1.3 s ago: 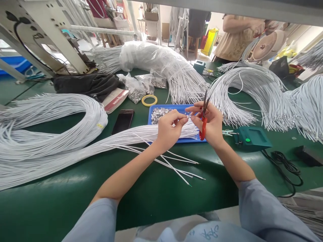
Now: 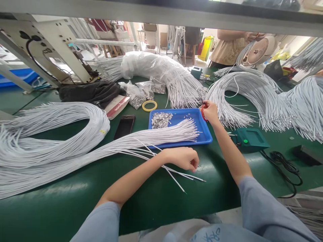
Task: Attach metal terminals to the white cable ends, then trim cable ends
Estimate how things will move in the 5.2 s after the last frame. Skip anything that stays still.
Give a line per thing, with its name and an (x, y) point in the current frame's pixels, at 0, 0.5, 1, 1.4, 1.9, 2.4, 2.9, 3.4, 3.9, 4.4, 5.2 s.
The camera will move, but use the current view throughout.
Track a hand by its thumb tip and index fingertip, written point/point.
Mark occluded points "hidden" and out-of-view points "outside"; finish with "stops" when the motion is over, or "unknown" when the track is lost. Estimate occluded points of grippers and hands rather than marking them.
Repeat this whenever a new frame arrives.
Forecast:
red-handled scissors: (203, 110) (205, 105) (210, 106) (210, 112) (205, 117) (202, 121) (204, 121) (201, 118) (192, 122) (192, 123) (205, 121)
single white cable: hidden hidden (178, 135) (187, 133) (182, 123) (183, 123) (184, 123) (183, 122) (180, 119) (180, 121) (184, 123)
left hand: (194, 172)/(193, 173) (173, 138)/(176, 140) (175, 138)/(175, 140) (193, 133)/(192, 139) (190, 123)/(187, 126) (191, 122)/(187, 125) (192, 122)/(188, 130) (190, 120)/(187, 125) (186, 119)/(187, 123) (188, 119)/(188, 124) (192, 124)/(189, 127)
right hand: (201, 108)/(200, 103) (200, 104)/(201, 99) (199, 103)/(203, 99) (195, 111)/(198, 104) (190, 119)/(191, 112) (184, 122)/(190, 114) (189, 122)/(193, 113) (189, 118)/(192, 110) (187, 126)/(182, 114) (185, 128)/(181, 117) (189, 121)/(190, 113)

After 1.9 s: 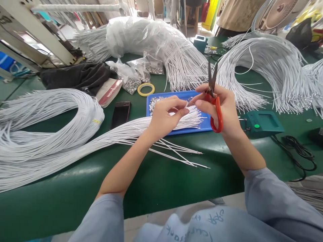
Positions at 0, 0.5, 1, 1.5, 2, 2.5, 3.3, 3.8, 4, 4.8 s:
red-handled scissors: (213, 99) (208, 105) (212, 104) (207, 101) (194, 106) (194, 109) (212, 105) (206, 106) (205, 107) (208, 104)
left hand: (192, 108)/(188, 112) (194, 106)/(189, 111) (195, 107)/(189, 117) (192, 105)/(188, 111) (188, 102)/(189, 108) (189, 103)/(189, 109) (195, 109)/(191, 113) (196, 108)/(189, 113) (197, 108)/(187, 114) (192, 106)/(190, 112)
right hand: (193, 102)/(194, 94) (185, 108)/(192, 96) (191, 107)/(197, 94) (190, 102)/(194, 90) (188, 112)/(181, 96) (186, 114)/(181, 101) (191, 106)/(193, 95) (189, 105)/(193, 98) (191, 105)/(193, 99) (188, 105)/(193, 95)

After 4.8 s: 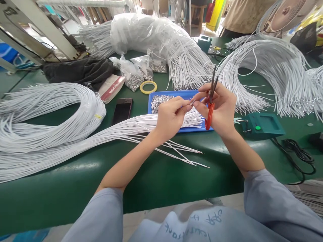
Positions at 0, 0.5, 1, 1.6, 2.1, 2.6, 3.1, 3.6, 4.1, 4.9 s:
red-handled scissors: (211, 102) (211, 102) (214, 100) (208, 96) (220, 81) (224, 83) (210, 93) (201, 98) stops
single white cable: (186, 105) (186, 106) (182, 103) (194, 151) hidden hidden hidden hidden hidden hidden
single white cable: hidden hidden hidden hidden hidden (182, 125) (177, 102) (179, 104) (180, 104) (182, 105)
left hand: (194, 104)/(193, 110) (196, 104)/(192, 112) (190, 101)/(184, 107) (194, 156)/(195, 160) (180, 127)/(179, 128) (181, 127)/(181, 129) (184, 103)/(184, 104) (183, 105)/(184, 108) (183, 104)/(184, 113) (189, 104)/(187, 111)
right hand: (191, 102)/(197, 94) (190, 102)/(197, 94) (196, 98)/(202, 91) (206, 94)/(203, 89) (212, 83)/(212, 78) (209, 80)/(215, 77) (195, 93)/(200, 85) (184, 101)/(191, 93) stops

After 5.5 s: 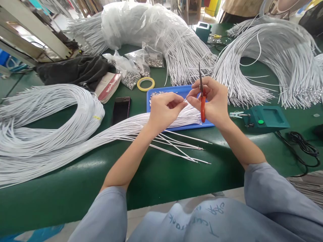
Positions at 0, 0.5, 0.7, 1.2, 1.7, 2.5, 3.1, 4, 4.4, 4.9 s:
red-handled scissors: (202, 96) (202, 98) (203, 96) (203, 95) (203, 96) (189, 102) (189, 103) (204, 97) (204, 96) (206, 93)
single white cable: (180, 104) (181, 104) (182, 104) (180, 102) (180, 102) (174, 100) (174, 101) (179, 102) stops
left hand: (190, 101)/(184, 106) (193, 102)/(184, 108) (190, 102)/(186, 107) (188, 100)/(187, 108) (190, 99)/(187, 108) (184, 96)/(183, 105) (180, 95)/(184, 104) (189, 100)/(185, 110) (191, 100)/(187, 107) (193, 102)/(185, 108)
right hand: (183, 99)/(190, 91) (187, 98)/(194, 93) (184, 99)/(190, 89) (183, 97)/(189, 88) (183, 97)/(189, 88) (183, 106)/(178, 98) (183, 108)/(176, 98) (185, 100)/(189, 88) (185, 96)/(188, 88) (189, 93)/(193, 85)

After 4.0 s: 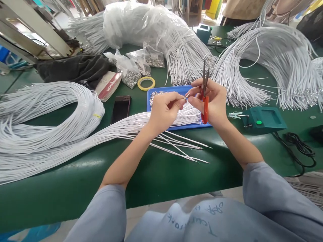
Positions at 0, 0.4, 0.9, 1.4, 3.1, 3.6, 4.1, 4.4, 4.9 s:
red-handled scissors: (205, 96) (204, 96) (207, 93) (202, 95) hidden hidden (222, 122) (221, 123) (220, 121)
right hand: (186, 98)/(190, 87) (186, 95)/(189, 87) (190, 92)/(194, 84) (185, 95)/(187, 85) unknown

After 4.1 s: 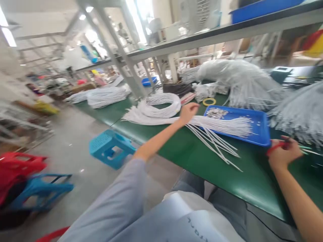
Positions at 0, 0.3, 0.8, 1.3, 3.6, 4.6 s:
red-handled scissors: (280, 145) (278, 145) (277, 143) (281, 146) (291, 151) (274, 143)
left hand: (197, 108)/(199, 107) (194, 109)/(189, 104) (196, 109)/(189, 102) (191, 106)/(189, 106) (188, 107)/(189, 105) unknown
right hand: (277, 136)/(281, 134) (273, 139)/(277, 136) (272, 138)/(275, 136) (273, 139)/(278, 137) (278, 143)/(287, 143) (271, 137)/(272, 135)

